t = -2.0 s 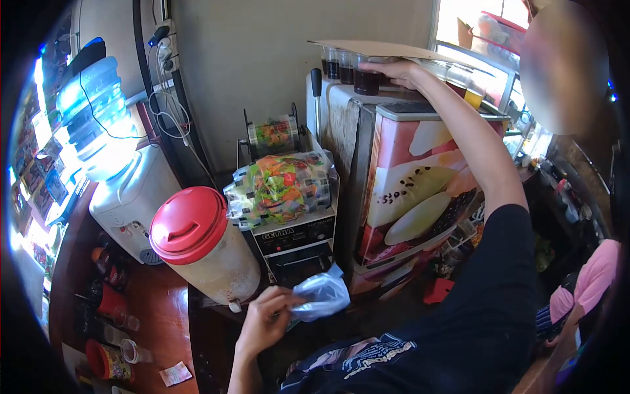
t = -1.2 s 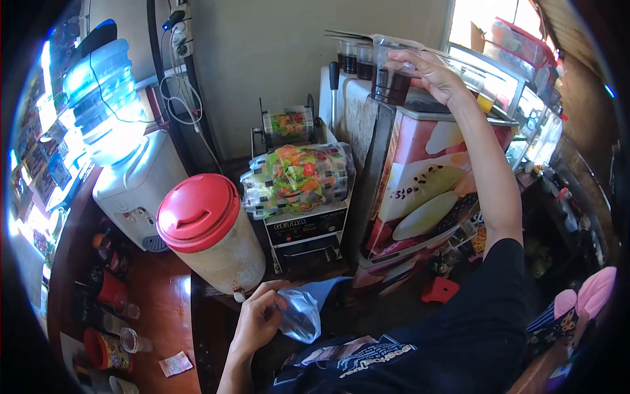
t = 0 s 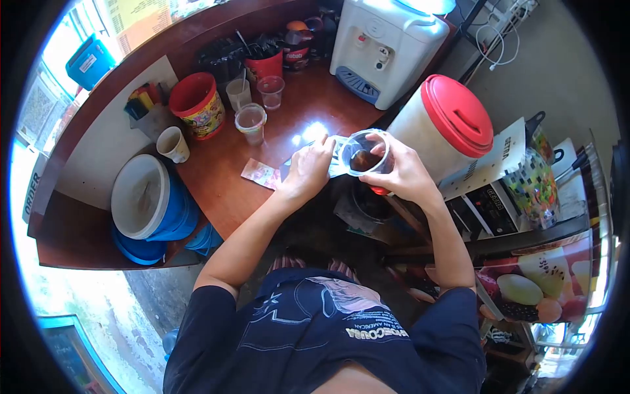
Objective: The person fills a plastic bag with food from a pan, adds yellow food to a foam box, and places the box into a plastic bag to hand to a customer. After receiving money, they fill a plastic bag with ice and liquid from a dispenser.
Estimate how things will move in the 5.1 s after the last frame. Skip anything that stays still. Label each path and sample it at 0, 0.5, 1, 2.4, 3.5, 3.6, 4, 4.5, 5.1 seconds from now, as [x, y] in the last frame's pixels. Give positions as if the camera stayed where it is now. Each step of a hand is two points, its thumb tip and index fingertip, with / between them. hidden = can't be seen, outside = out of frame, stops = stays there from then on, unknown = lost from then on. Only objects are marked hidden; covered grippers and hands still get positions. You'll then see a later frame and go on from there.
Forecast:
clear plastic bag: [336, 160] [323, 141] [321, 133] [234, 150] [329, 87] [343, 87] [364, 86] [369, 80] [368, 81]
clear plastic cup: [366, 155] [339, 129] [332, 115] [249, 105] [222, 117] stops
left hand: [324, 160]/[331, 143] [315, 141]/[325, 123] [315, 131]/[323, 115] [222, 164]/[228, 134] [323, 82]/[340, 73] [339, 78]/[355, 73] [369, 69]/[377, 69] [377, 60]/[384, 60] [378, 60]/[384, 60]
right hand: [366, 177]/[370, 137] [343, 150]/[352, 121] [342, 136]/[344, 103] [253, 119]/[257, 94] [340, 88]/[336, 83] [360, 87]/[355, 79] [382, 82]/[380, 71] [382, 81]/[387, 63] [378, 81]/[386, 67]

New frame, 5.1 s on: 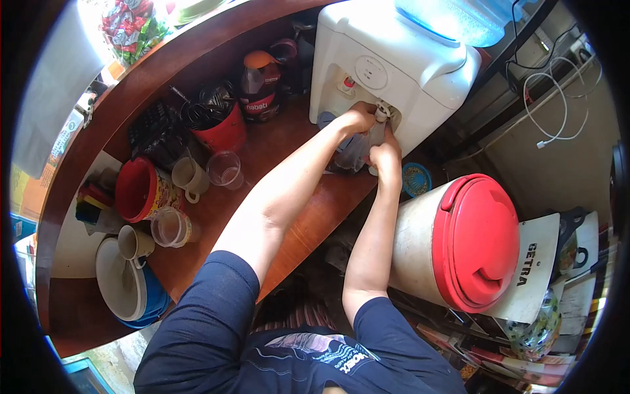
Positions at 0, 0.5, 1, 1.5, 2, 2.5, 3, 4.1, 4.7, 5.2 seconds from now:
clear plastic bag: [358, 150] [356, 150] [356, 172] [163, 342] [122, 357] [119, 347] [117, 344] [111, 336] [108, 332] [109, 327]
translucent ice scoop: [128, 277] [128, 277] [128, 277] [128, 277] [128, 277] [122, 288] [138, 297] [135, 293] [128, 297] [132, 292]
left hand: [374, 117]/[384, 114] [376, 118]/[382, 115] [350, 153]/[345, 153] [157, 336]/[144, 319] [124, 363]/[112, 351] [122, 356]/[112, 343] [120, 353]/[111, 340] [115, 346]/[104, 332] [114, 343]/[103, 330] [113, 338]/[103, 326]
right hand: [374, 151]/[386, 123] [374, 151]/[385, 122] [358, 170]/[354, 148] [158, 333]/[148, 316] [127, 272]/[121, 272] [123, 294]/[121, 282] [134, 302]/[139, 289] [134, 298]/[137, 292] [127, 303]/[129, 296] [131, 295]/[134, 286]

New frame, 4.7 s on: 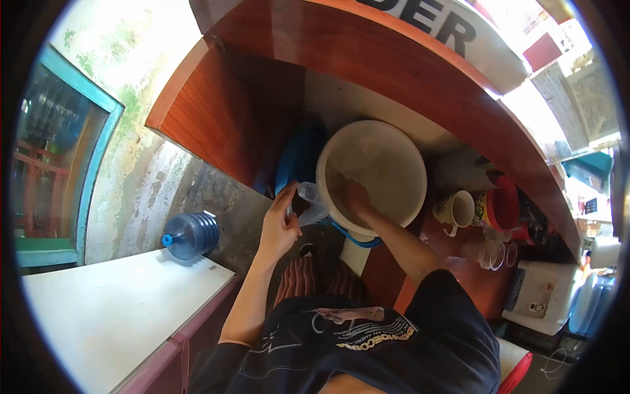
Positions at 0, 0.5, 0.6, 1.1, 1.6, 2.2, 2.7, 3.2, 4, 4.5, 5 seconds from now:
clear plastic bag: [309, 204] [311, 197] [312, 195] [320, 187] [319, 188] [308, 188] [310, 187] [310, 188] [313, 186] [315, 187] [313, 192]
translucent ice scoop: [339, 184] [345, 185] [348, 186] [365, 181] [334, 187] [350, 163] [347, 164] [343, 183] [381, 157] [371, 160] [362, 164]
left hand: [290, 218]/[297, 186] [295, 211]/[297, 180] [295, 209]/[297, 176] [305, 202]/[307, 170] [309, 201]/[313, 168] [293, 207]/[294, 175] [294, 206]/[297, 174] [295, 206]/[296, 174] [304, 203]/[302, 169] [302, 207]/[301, 174] [300, 210]/[301, 177]
right hand: [336, 191]/[342, 188] [352, 193]/[355, 187] [359, 192]/[358, 190] [382, 191]/[383, 194] [353, 201]/[356, 189] [364, 164]/[361, 158] [360, 162]/[355, 155] [363, 182]/[360, 182] [394, 153]/[395, 152] [382, 163]/[384, 161] [376, 160]/[374, 156]

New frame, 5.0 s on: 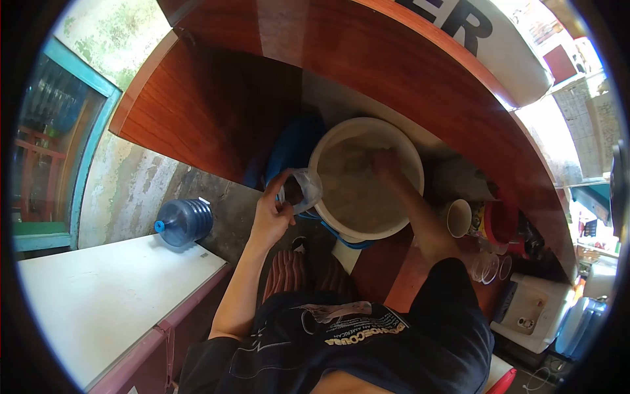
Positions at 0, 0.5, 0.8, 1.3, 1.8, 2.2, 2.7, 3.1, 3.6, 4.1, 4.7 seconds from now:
clear plastic bag: [300, 190] [298, 189] [300, 186] [295, 187] [301, 188] [300, 188] [301, 191] [300, 188] [299, 199] [304, 203] [300, 227]
translucent ice scoop: [358, 162] [341, 167] [350, 162] [326, 175] [353, 189] [347, 189] [355, 170] [349, 170] [344, 189] [356, 179] hidden
left hand: [285, 209]/[289, 174] [282, 208]/[286, 173] [284, 206]/[287, 170] [286, 202]/[289, 166] [284, 206]/[287, 171] [282, 207]/[287, 172] [283, 207]/[289, 173] [283, 203]/[292, 172] [283, 212]/[291, 182] [288, 215]/[297, 185] [282, 225]/[304, 200]
right hand: [373, 159]/[372, 154] [354, 174]/[350, 168] [369, 170]/[366, 169] [337, 183]/[344, 181] [370, 186]/[368, 182] [362, 192]/[358, 185] [380, 174]/[379, 174] [371, 177]/[367, 176] [366, 192]/[361, 187] [382, 194]/[378, 186] [334, 235]/[332, 225]

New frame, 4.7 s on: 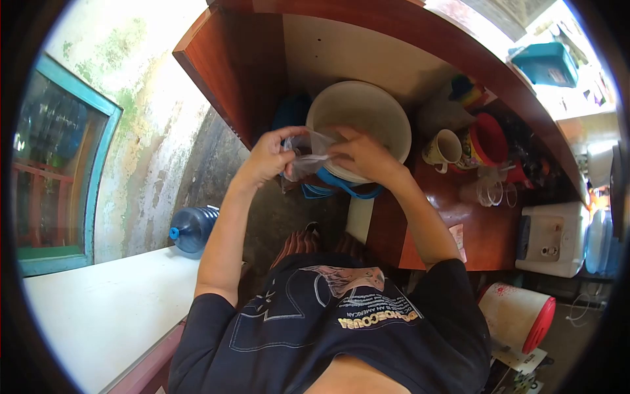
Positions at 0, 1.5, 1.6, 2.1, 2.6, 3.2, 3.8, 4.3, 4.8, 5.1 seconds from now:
clear plastic bag: [308, 154] [436, 216] [434, 213] [458, 209] [449, 198] [436, 199] [428, 199] [432, 203] [444, 200] [439, 213]
left hand: [293, 155]/[307, 133] [465, 225]/[465, 228] [463, 231]/[461, 231] [494, 217]/[501, 213] [478, 210]/[486, 207] [464, 202]/[466, 198] [458, 202]/[458, 204] [456, 202]/[457, 200] [462, 199]/[470, 195] [451, 215]/[460, 218]
right hand: [338, 153]/[334, 146] [464, 252]/[470, 248] [463, 251]/[468, 246] [503, 236]/[508, 232] [487, 210]/[490, 200] [475, 207]/[479, 202] [458, 206]/[455, 210] [464, 212]/[466, 212] [483, 198]/[479, 200] [466, 224]/[462, 228]

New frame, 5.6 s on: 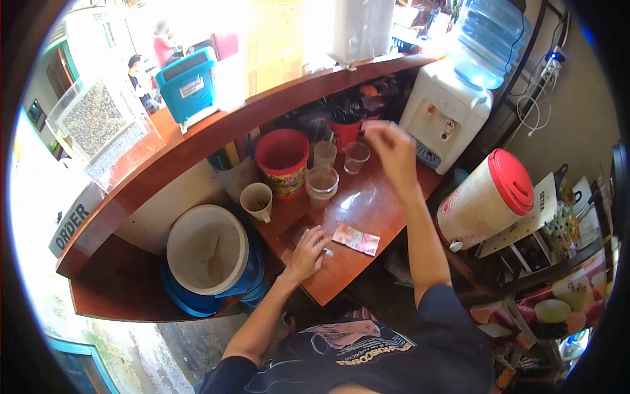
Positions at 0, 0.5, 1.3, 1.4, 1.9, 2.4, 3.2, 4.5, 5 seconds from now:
clear plastic bag: hidden hidden [402, 96] [413, 108] [476, 232] [505, 298] [545, 312] [534, 306] [526, 298]
left hand: [323, 253]/[330, 239] [325, 266]/[324, 252] [373, 207]/[374, 196] [389, 171]/[391, 161] [469, 226]/[465, 223] [516, 274]/[510, 273] [543, 298]/[546, 301] [535, 296]/[536, 294] [521, 287]/[528, 288]
right hand: [371, 132]/[370, 129] [386, 95]/[382, 99] [416, 96]/[415, 92] [430, 114]/[428, 105] [485, 232]/[485, 218] [522, 285]/[518, 281] unknown

